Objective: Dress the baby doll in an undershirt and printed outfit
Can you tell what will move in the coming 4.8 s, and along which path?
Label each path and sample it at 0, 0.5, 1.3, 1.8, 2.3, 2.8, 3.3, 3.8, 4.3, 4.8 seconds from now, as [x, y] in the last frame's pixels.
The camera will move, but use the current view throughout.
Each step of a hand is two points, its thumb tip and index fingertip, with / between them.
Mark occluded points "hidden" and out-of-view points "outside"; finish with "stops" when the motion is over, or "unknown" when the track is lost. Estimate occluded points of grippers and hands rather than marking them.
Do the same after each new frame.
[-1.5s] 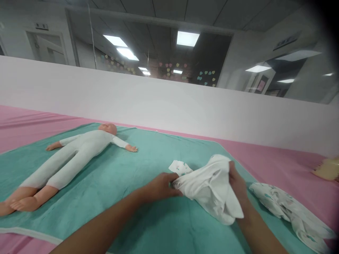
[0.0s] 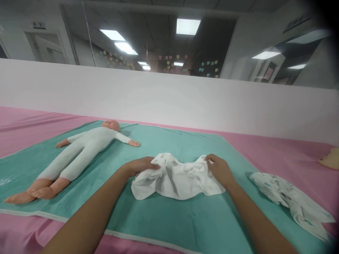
white printed baby shirt: [179, 179] [177, 175] [176, 178] [174, 174] [187, 170] [187, 170] [179, 167] [181, 163] [179, 176] [179, 176]
left hand: [161, 165]/[163, 166] [156, 153]/[157, 154] [159, 158]/[158, 159] [147, 145]/[148, 146] [162, 156]/[161, 154] [159, 163]/[156, 160] [145, 153]/[145, 151] [166, 188]/[166, 181] [164, 170]/[164, 173] [145, 157]/[144, 159]
right hand: [211, 163]/[208, 162] [221, 159]/[216, 152] [189, 169]/[186, 163] [186, 171]/[182, 163] [203, 163]/[204, 160] [188, 170]/[186, 164] [184, 176]/[180, 169] [183, 184]/[185, 183] [191, 178]/[190, 181] [214, 159]/[216, 155]

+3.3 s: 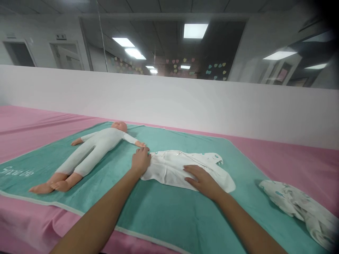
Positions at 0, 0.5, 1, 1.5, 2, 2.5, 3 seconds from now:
white printed baby shirt: [183, 169] [185, 165] [183, 178] [183, 178] [186, 172] [190, 173] [191, 173]
left hand: [150, 154]/[150, 152] [169, 189]/[170, 182] [168, 171]/[168, 174] [150, 158]/[148, 159] [147, 150]/[147, 150] [164, 161]/[165, 156] [167, 166]/[169, 159]
right hand: [188, 178]/[184, 171] [186, 186]/[189, 186] [195, 180]/[194, 183] [219, 163]/[221, 159] [223, 160]/[224, 153] unknown

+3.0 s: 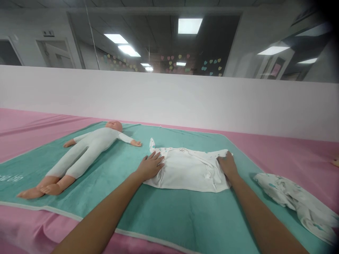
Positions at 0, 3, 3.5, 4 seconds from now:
baby doll with white cloth body: [94, 143] [89, 146] [187, 155] [196, 158]

